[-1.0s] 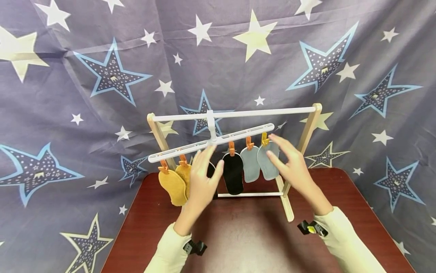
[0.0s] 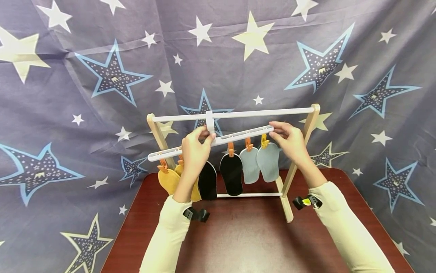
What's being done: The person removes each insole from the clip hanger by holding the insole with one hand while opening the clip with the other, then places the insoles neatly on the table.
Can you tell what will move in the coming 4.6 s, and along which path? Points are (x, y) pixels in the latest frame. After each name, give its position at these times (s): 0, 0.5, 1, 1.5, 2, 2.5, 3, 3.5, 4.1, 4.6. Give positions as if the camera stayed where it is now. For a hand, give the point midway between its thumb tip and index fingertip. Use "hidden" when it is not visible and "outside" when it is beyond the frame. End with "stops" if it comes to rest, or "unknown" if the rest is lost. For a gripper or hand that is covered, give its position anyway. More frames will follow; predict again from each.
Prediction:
white clip hanger: (212, 141) (218, 140) (222, 140) stops
light blue insole: (268, 162) (268, 162) (268, 162) (268, 162) (268, 162) (268, 162) (268, 162) (276, 172) (279, 176) (281, 180)
left hand: (208, 131) (213, 131) (219, 130) (218, 130) (216, 129) (214, 136) (256, 153) (267, 151) (268, 147) (270, 145)
right hand: (264, 128) (271, 129) (276, 131) (275, 132) (276, 133) (277, 148) (280, 164) (279, 176) (275, 182) (276, 183)

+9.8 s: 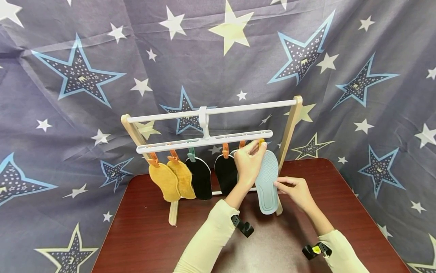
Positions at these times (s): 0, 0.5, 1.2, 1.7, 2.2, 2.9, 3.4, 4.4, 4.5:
light blue insole: (267, 182) (267, 183) (270, 183) (274, 183) (284, 182) (300, 181) (302, 183) (299, 191) (299, 192)
right hand: (268, 181) (269, 182) (271, 182) (276, 181) (285, 181) (297, 180) (301, 181) (299, 189) (299, 190)

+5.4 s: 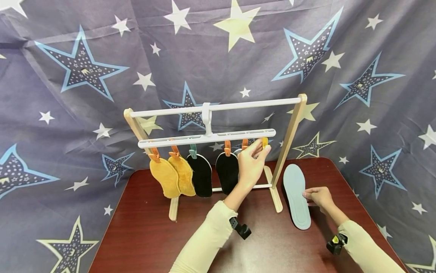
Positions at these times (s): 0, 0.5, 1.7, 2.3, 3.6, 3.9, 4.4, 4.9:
light blue insole: (296, 196) (295, 200) (296, 205) (296, 206) (295, 210) stops
left hand: (261, 142) (261, 142) (262, 142) (262, 141) (241, 143) (242, 141) (240, 133) (240, 131)
right hand: (296, 193) (296, 196) (295, 202) (295, 202) (295, 190) (286, 177) (272, 167) (265, 158)

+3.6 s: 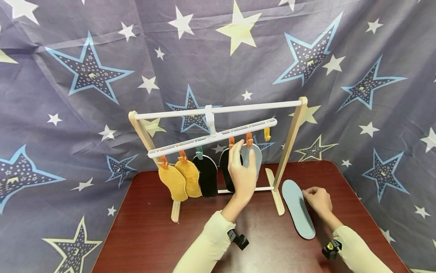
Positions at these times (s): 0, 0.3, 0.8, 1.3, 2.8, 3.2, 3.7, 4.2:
light blue insole: (253, 160) (253, 160) (253, 160) (253, 160) (254, 174) (254, 173) (254, 176) (253, 177)
left hand: (242, 145) (243, 142) (242, 135) (242, 133) (246, 141) stops
right hand: (297, 192) (288, 179) (273, 169) (266, 160) (256, 168) (257, 169) (257, 171) (255, 172)

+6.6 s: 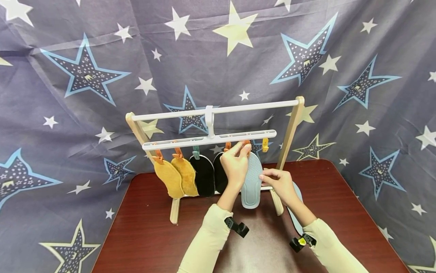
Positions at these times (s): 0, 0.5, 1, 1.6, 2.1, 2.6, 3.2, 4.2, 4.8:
light blue insole: (251, 180) (253, 180) (256, 181) (262, 181) (273, 182) (286, 183) (295, 185) (296, 199) (296, 202)
right hand: (254, 174) (255, 175) (259, 176) (266, 175) (276, 176) (287, 179) (296, 178) (298, 188) (296, 191)

